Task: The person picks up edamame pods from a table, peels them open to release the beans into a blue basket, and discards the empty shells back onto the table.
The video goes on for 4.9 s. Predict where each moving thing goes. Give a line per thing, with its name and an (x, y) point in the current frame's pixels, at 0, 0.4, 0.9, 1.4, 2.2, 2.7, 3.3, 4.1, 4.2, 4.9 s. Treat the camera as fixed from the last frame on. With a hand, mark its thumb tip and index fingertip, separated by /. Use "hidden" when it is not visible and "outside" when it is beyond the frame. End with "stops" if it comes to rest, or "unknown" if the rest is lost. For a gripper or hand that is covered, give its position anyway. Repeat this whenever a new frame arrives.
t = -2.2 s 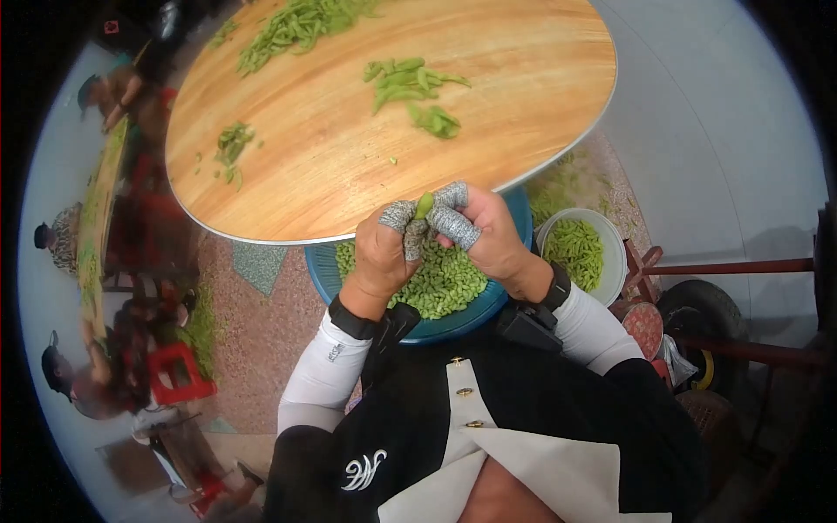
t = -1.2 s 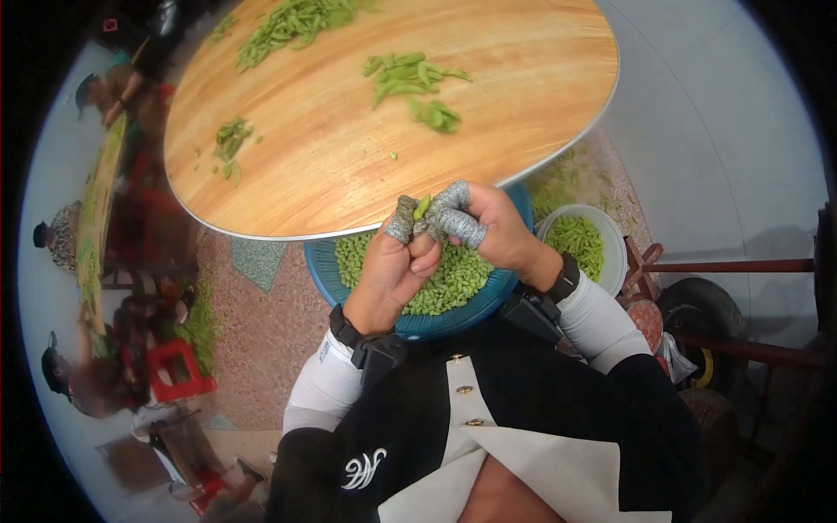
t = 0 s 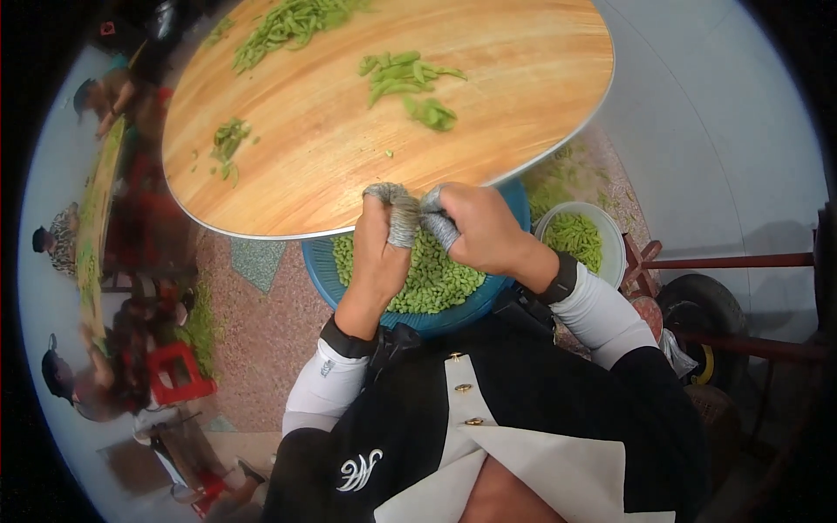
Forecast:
left hand: (403, 200)/(399, 197) (418, 212)/(415, 195) (409, 224)/(414, 217) (408, 231)/(408, 211) (414, 236)/(410, 217) (402, 217)/(416, 237) (416, 224)/(423, 227) (412, 226)/(417, 230) (410, 229)/(412, 227) (418, 235)/(414, 221)
right hand: (444, 225)/(442, 213) (432, 227)/(430, 224) (443, 229)/(434, 219) (439, 221)/(434, 231) (429, 223)/(427, 224) (438, 234)/(437, 233) (441, 214)/(435, 216) (439, 224)/(436, 214) (442, 222)/(439, 212) (443, 222)/(439, 227)

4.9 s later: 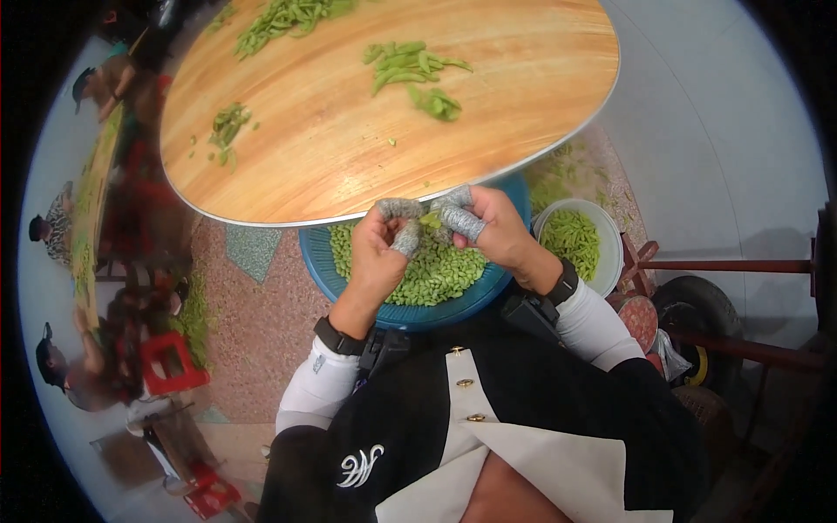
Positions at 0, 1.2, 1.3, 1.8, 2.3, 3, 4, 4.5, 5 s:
green edamame pod: (430, 218) (444, 214) (443, 215) (436, 216) (434, 222) (432, 213) (442, 223) (446, 228) (438, 220)
left hand: (418, 225)/(414, 211) (435, 225)/(445, 229) (431, 222)/(442, 226) (427, 237)/(424, 221) (416, 218)/(423, 219) (424, 216)/(425, 210) (418, 231)/(422, 224) (436, 233)/(435, 220) (435, 229)/(433, 218)
right hand: (444, 213)/(440, 218) (450, 220)/(440, 218) (446, 219)/(436, 216) (443, 222)/(434, 213) (446, 225)/(437, 220) (444, 222)/(438, 214) (480, 224)/(476, 219) (460, 239)/(451, 230) (450, 234)/(450, 223)

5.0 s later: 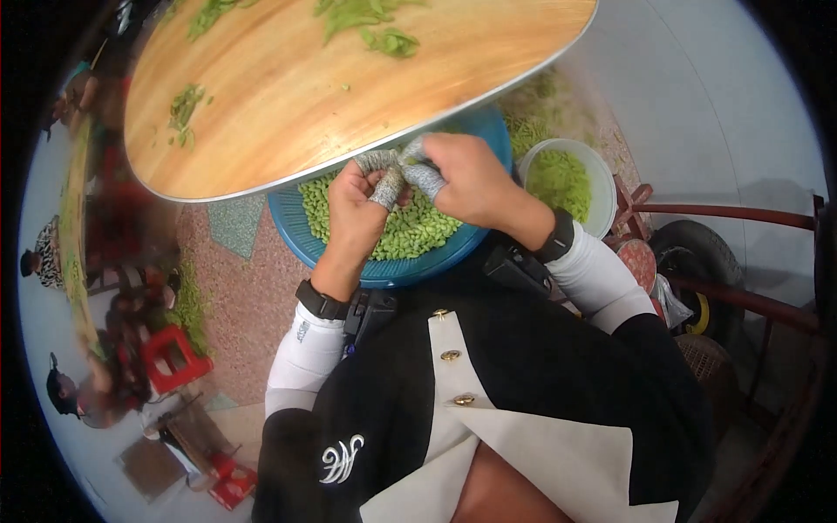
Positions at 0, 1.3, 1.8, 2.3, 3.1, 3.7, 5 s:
long green edamame pod: hidden hidden (345, 49) (382, 127) (339, 154) (378, 173) (386, 151)
left hand: (402, 173)/(399, 161) (337, 28)/(326, 21) (327, 57)/(327, 52) (367, 134)/(351, 101) (346, 161)/(369, 172) (378, 201)/(387, 200) (382, 172)/(374, 158)
right hand: (419, 176)/(418, 164) (543, 164)/(543, 159) (430, 118)/(423, 86) (404, 126)/(391, 115) (402, 139)/(396, 144) (393, 175)/(387, 176) (405, 141)/(396, 146)

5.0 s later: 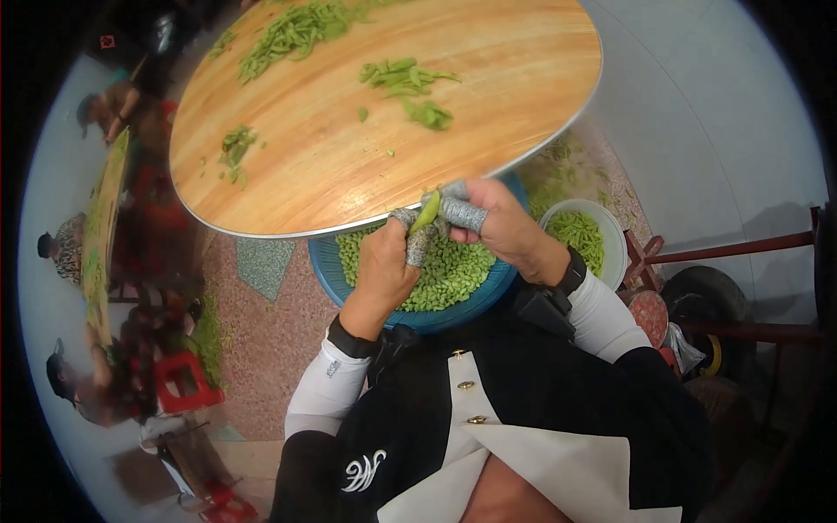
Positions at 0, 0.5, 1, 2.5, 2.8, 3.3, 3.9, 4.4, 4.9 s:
long green edamame pod: (426, 212) (421, 207) (428, 208) (422, 229) (425, 225) (431, 240) (425, 234) stops
left hand: (422, 229)/(415, 217) (397, 211)/(428, 225) (424, 224)/(430, 223) (423, 240)/(430, 229) (419, 233)/(417, 219) (416, 237)/(422, 232) (410, 230)/(414, 226) (420, 236)/(420, 233) (426, 241)/(425, 229)
right hand: (444, 204)/(435, 208) (433, 213)/(423, 211) (442, 209)/(436, 210) (439, 235)/(439, 230) (439, 235)/(439, 233) (442, 240)/(441, 240) (436, 238)/(435, 238) (444, 238)/(439, 228) (437, 221)/(441, 223)

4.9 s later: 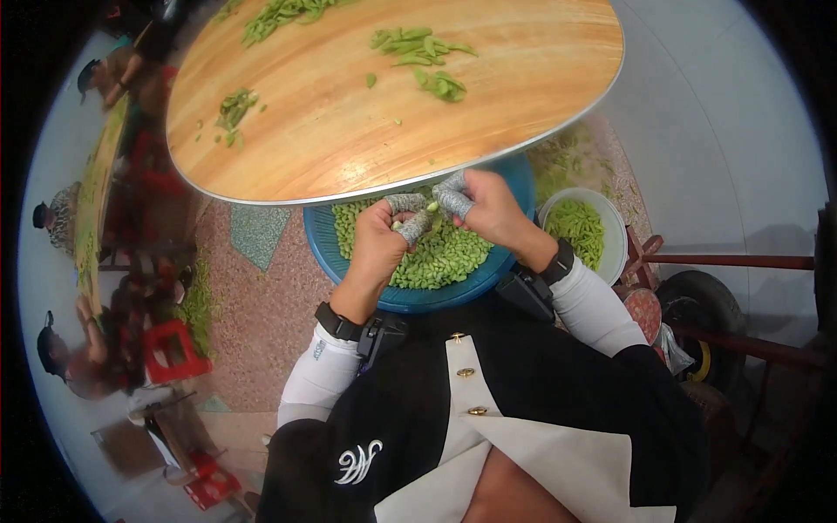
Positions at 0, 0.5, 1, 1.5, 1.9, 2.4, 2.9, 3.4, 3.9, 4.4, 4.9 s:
short green edamame pod: (370, 80) (370, 80) (370, 80) (391, 117) (414, 161) (430, 178) (431, 179) (421, 177) (417, 177) (428, 178) (438, 193)
left hand: (428, 217)/(427, 204) (417, 214)/(416, 204) (404, 192)/(406, 173) (358, 79)/(361, 76) (399, 146)/(410, 152) (419, 180)/(422, 171) (423, 186)/(424, 178) (418, 199)/(420, 173) (419, 192)/(417, 173) (404, 171)/(416, 184) (439, 198)/(439, 202)
right hand: (441, 197)/(444, 200) (431, 222)/(428, 215) (605, 215)/(610, 212) (544, 186)/(541, 181) (445, 163)/(435, 163) (444, 180)/(437, 183) (445, 185)/(436, 186) (431, 175)/(424, 174) (426, 181)/(420, 176) (446, 187)/(437, 189) (450, 191)/(444, 190)

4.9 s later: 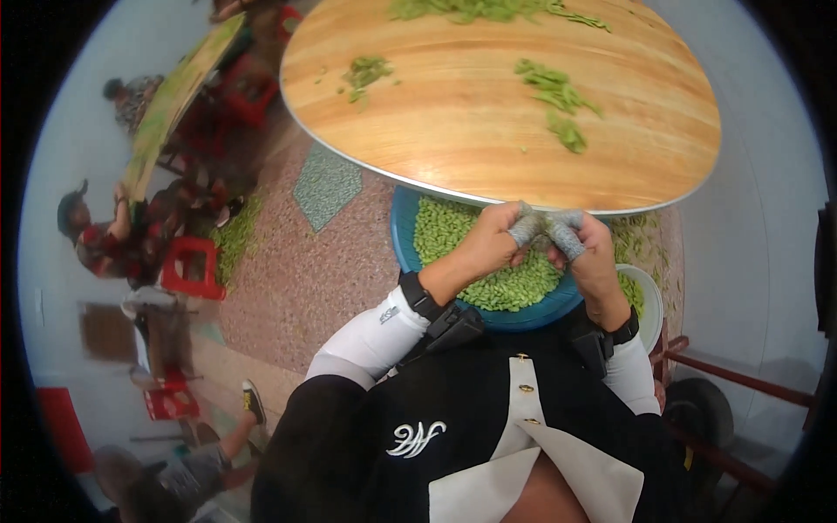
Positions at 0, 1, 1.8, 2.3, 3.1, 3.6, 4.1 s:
left hand: (540, 230)/(538, 233) (521, 231)/(526, 227) (521, 234)/(525, 223) (506, 236)/(514, 237) (481, 246)/(490, 229) (501, 281)/(509, 249) (508, 288)/(526, 241)
right hand: (552, 227)/(546, 224) (544, 231)/(541, 233) (540, 236)/(539, 231) (555, 243)/(554, 233) (564, 270)/(563, 269) (517, 232)/(507, 232) (503, 266)/(498, 258)

